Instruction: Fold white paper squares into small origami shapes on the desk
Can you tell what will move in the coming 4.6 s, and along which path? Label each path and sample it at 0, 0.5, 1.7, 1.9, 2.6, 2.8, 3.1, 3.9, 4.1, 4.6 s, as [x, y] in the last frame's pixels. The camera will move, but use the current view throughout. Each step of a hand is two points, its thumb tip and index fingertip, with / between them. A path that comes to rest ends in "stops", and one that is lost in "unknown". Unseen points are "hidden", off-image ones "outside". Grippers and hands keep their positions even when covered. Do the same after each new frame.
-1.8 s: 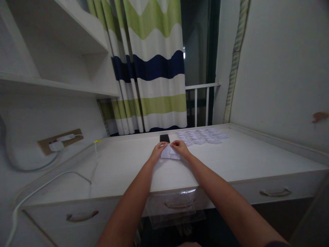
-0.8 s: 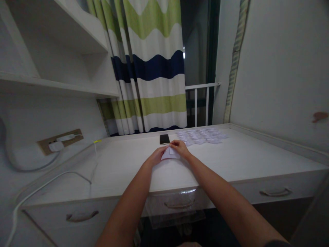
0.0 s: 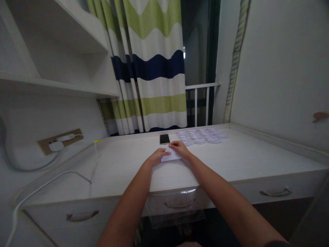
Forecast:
left hand: [172, 153]/[171, 154] [171, 155]/[172, 154] [172, 155]/[172, 155] [172, 155]/[172, 155] [170, 149]/[171, 153] [170, 149]/[170, 153] [170, 149]/[171, 152] [169, 147]/[170, 150] [169, 148]/[169, 146] [171, 152]/[173, 151]

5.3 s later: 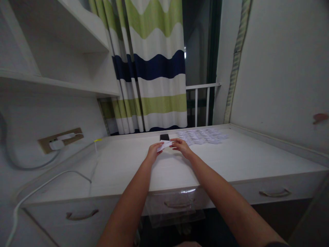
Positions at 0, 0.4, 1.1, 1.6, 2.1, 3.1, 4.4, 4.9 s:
right hand: [172, 144]/[170, 141] [172, 146]/[170, 141] [172, 147]/[169, 141] [169, 150]/[167, 146] [169, 147]/[168, 149] [171, 142]/[173, 145] [172, 142]/[172, 144] [172, 142]/[171, 142]

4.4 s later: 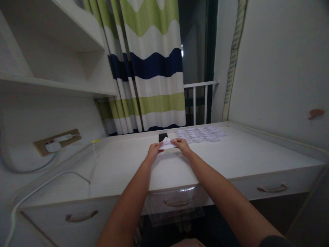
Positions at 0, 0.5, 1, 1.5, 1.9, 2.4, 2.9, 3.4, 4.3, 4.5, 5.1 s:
left hand: [164, 141]/[164, 145] [164, 142]/[164, 145] [167, 145]/[164, 145] [167, 146]/[162, 146] [166, 145]/[160, 145] [166, 145]/[162, 142] [167, 147]/[165, 145] [167, 149]/[166, 146] [167, 149]/[166, 146] [166, 148]/[164, 145] [166, 147]/[164, 145]
right hand: [170, 141]/[171, 143] [171, 141]/[170, 141] [170, 142]/[169, 142] [170, 143]/[169, 143] [170, 143]/[169, 143] [170, 144]/[170, 141] [169, 148]/[169, 145] stops

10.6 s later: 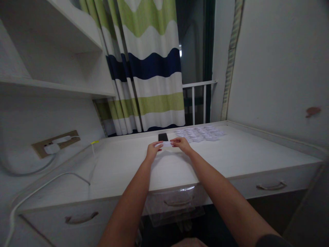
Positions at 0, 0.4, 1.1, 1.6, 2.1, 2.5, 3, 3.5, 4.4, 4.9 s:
white origami paper: [166, 143] [166, 144] [166, 144] [167, 146] [167, 149] stops
left hand: [164, 144]/[163, 142] [163, 144]/[163, 142] [163, 145]/[163, 144] [165, 145]/[165, 145] [167, 147]/[166, 147] [167, 147]/[167, 148] [167, 147]/[167, 148] [166, 146]/[166, 147] stops

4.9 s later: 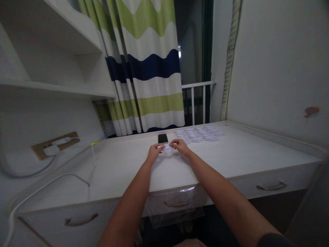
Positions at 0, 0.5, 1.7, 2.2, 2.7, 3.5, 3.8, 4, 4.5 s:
left hand: [166, 146]/[165, 146] [167, 147]/[166, 148] [163, 143]/[164, 145] [159, 141]/[160, 144] [167, 149]/[166, 150] stops

